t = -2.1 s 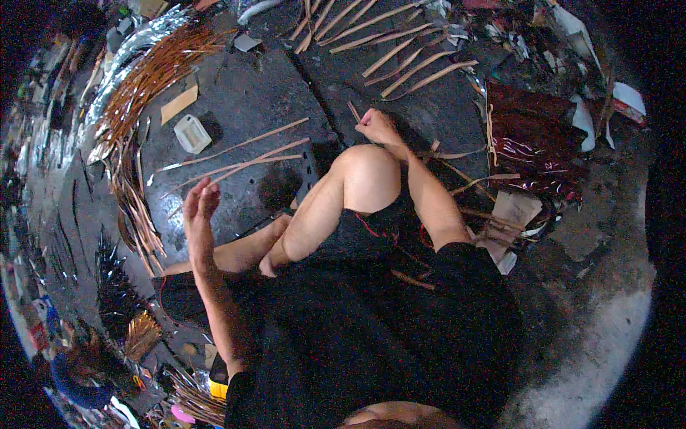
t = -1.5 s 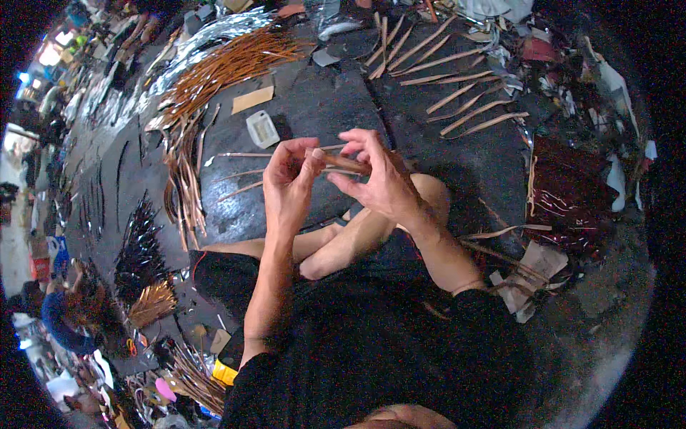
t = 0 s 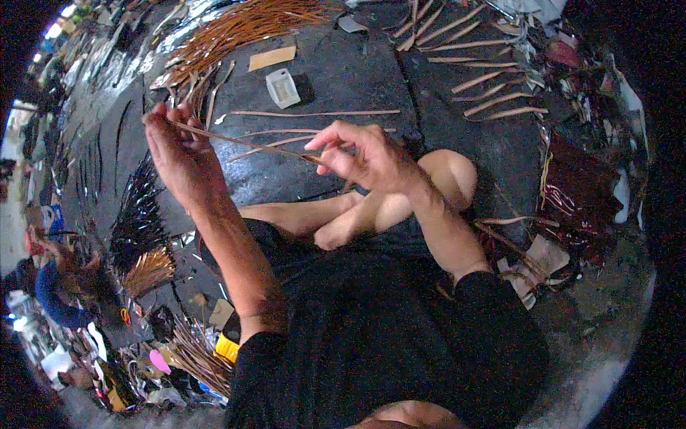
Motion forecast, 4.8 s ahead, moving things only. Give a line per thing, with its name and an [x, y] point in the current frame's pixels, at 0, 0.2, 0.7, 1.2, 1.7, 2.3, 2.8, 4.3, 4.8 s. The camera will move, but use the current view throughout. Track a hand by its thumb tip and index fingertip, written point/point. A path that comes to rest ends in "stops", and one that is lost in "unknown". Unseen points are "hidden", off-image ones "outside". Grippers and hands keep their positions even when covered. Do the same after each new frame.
long tan leather strip: [268, 149] [284, 127] [358, 36] [300, 112] [221, 28] [235, 68] [182, 36] [239, 166] [245, 163]
left hand: [149, 123]/[162, 108] [137, 75]/[160, 56] unknown
right hand: [330, 157]/[318, 150] [339, 150]/[329, 157] [458, 129]/[461, 124] [473, 157]/[473, 153] [302, 126]/[300, 108] [363, 146]/[364, 137] [523, 179]/[535, 161] [259, 172]/[264, 169] [247, 183]/[252, 167]

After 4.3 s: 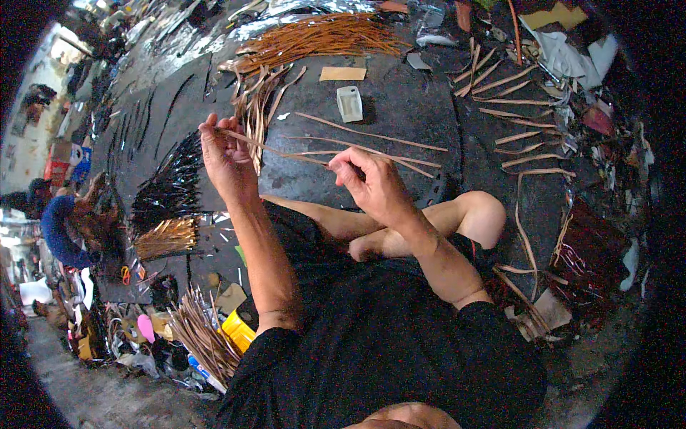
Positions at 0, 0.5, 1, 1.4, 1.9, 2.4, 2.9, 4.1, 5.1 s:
long tan leather strip: [305, 159] [309, 158] [291, 159] [281, 169] [274, 182] [278, 188] [277, 193] [384, 159] [384, 159]
long tan leather strip: [522, 227] [522, 227] [522, 227] [522, 227] [522, 227] [522, 227] [522, 227] [522, 227] [472, 198]
left hand: [199, 132]/[211, 117] [243, 130]/[244, 122] [228, 145]/[232, 138] [214, 156]/[218, 151] [203, 167]/[206, 163] [192, 173]/[194, 169] [178, 178]/[180, 173] [260, 153]/[261, 147] [470, 171]/[466, 175]
right hand: [335, 165]/[337, 165] [315, 173]/[322, 161] [317, 169]/[318, 161] [310, 179]/[312, 172] [317, 193]/[317, 187] [336, 203]/[337, 197] [355, 208]/[357, 201] [499, 164]/[502, 158] [475, 204]/[486, 179]

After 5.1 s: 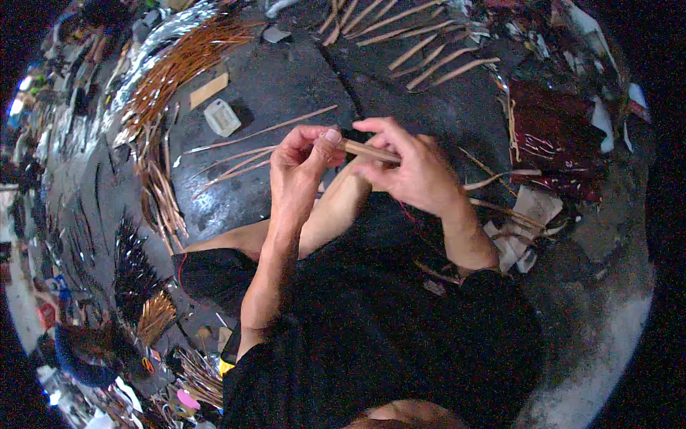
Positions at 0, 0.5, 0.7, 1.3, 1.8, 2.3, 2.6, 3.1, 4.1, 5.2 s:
long tan leather strip: [370, 151] [285, 169] [341, 180] [259, 191] [240, 199] [235, 206] [237, 207] [256, 156] [278, 150] [278, 150]
long tan leather strip: [464, 69] [464, 69] [464, 69] [464, 69] [464, 69] [464, 69] [464, 69] [464, 69] [333, 113] [274, 133]
left hand: [335, 134]/[337, 137] [250, 164]/[257, 153] [236, 170]/[247, 163] [173, 195]/[183, 185] [126, 215]/[132, 207] [122, 220]/[127, 215] [115, 229]/[121, 224] [140, 206]/[146, 194] [317, 104]/[320, 101] [233, 127]/[251, 118]
right hand: [362, 166]/[362, 130] [271, 172]/[272, 159] [262, 178]/[263, 167] [293, 193]/[293, 182] [327, 196]/[324, 188] [334, 204]/[331, 196] [341, 199]/[341, 191] [365, 122]/[363, 111] [340, 109]/[335, 97] [268, 133]/[273, 120]

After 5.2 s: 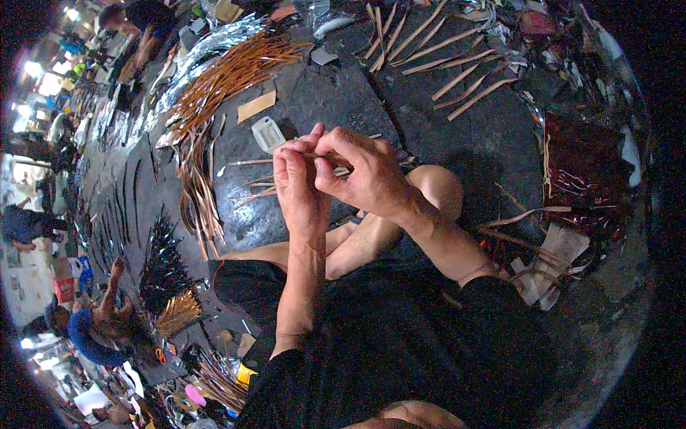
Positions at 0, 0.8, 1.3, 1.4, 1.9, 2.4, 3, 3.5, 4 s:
long tan leather strip: [319, 157] [291, 173] [277, 186] [277, 187] [257, 261] [304, 218] [310, 215] [319, 208] [350, 214]
left hand: [287, 154]/[304, 147] [182, 188]/[189, 175] [153, 207]/[153, 200] [152, 211]/[153, 204] [211, 251]/[202, 243] [295, 228]/[294, 220] [283, 229]/[282, 220] [274, 225]/[271, 208] [340, 220]/[339, 210]
right hand: [320, 163]/[326, 152] [335, 183]/[336, 172] [353, 189]/[355, 180] [352, 189]/[355, 180] [292, 250]/[293, 245] [316, 222]/[316, 212] [352, 212]/[354, 203] [369, 204]/[371, 196] [358, 216]/[359, 206]

